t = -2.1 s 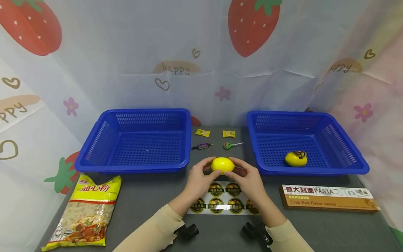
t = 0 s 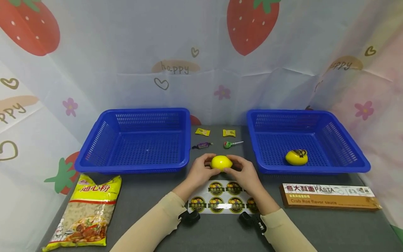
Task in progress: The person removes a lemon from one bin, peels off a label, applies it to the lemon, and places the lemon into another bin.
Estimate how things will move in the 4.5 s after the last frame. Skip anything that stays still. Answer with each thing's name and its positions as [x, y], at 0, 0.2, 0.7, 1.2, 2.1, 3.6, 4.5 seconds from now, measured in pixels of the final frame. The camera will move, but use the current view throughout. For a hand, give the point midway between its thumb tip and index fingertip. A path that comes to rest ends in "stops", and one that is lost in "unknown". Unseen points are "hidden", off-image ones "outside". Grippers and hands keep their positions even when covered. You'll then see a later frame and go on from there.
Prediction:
white sheet of round labels: [225, 197] [225, 197] [225, 197] [225, 197] [229, 202] [238, 199] [231, 202]
round black and gold label: [198, 204] [198, 204] [198, 204] [198, 204] [202, 210] [209, 190] [214, 190]
left hand: [215, 159] [214, 159] [215, 160] [210, 167] [205, 189] [211, 184] [210, 184]
right hand: [221, 159] [221, 159] [222, 160] [223, 163] [220, 184] [230, 183] [222, 186]

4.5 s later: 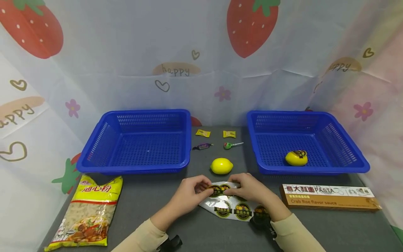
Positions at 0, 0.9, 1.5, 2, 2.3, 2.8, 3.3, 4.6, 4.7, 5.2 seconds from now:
yellow lemon: [222, 166] [222, 166] [222, 166] [221, 166] [221, 166] [222, 164] [223, 172] [221, 176] stops
round black and gold label: [215, 190] [207, 192] [208, 186] [208, 183] [209, 182] [210, 177] [213, 176] [216, 178] stops
left hand: [210, 185] [203, 186] [203, 180] [203, 177] [204, 176] [206, 173] [210, 171] [213, 171] stops
right hand: [222, 186] [225, 187] [226, 188] [217, 163] [214, 161] [217, 155] [220, 162] stops

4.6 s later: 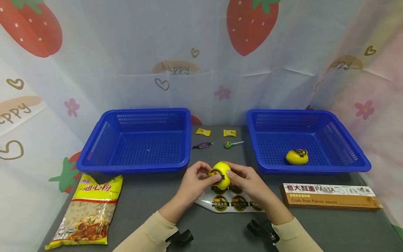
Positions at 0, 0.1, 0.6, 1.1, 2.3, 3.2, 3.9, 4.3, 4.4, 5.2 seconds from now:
yellow lemon: [221, 175] [221, 175] [221, 175] [221, 175] [224, 174] [224, 175] [221, 174] [224, 173] [224, 173] [228, 169]
round black and gold label: [216, 177] [216, 177] [217, 177] [219, 178] [222, 176] [222, 177] [220, 177] [223, 176] [223, 176] [228, 173]
left hand: [213, 170] [214, 169] [214, 169] [214, 171] [214, 169] [215, 165] [216, 165] [219, 165] [218, 165] [224, 162]
right hand: [220, 164] [221, 164] [221, 163] [221, 164] [224, 164] [223, 164] [229, 165] [269, 155] [278, 153] [352, 149]

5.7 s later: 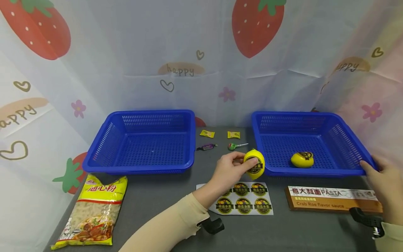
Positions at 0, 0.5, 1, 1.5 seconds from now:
yellow lemon: [254, 164] [274, 152] [283, 152] [315, 150]
round black and gold label: [254, 166] [275, 152] [285, 152] hidden
left hand: [247, 156] [266, 147] [275, 146] unknown

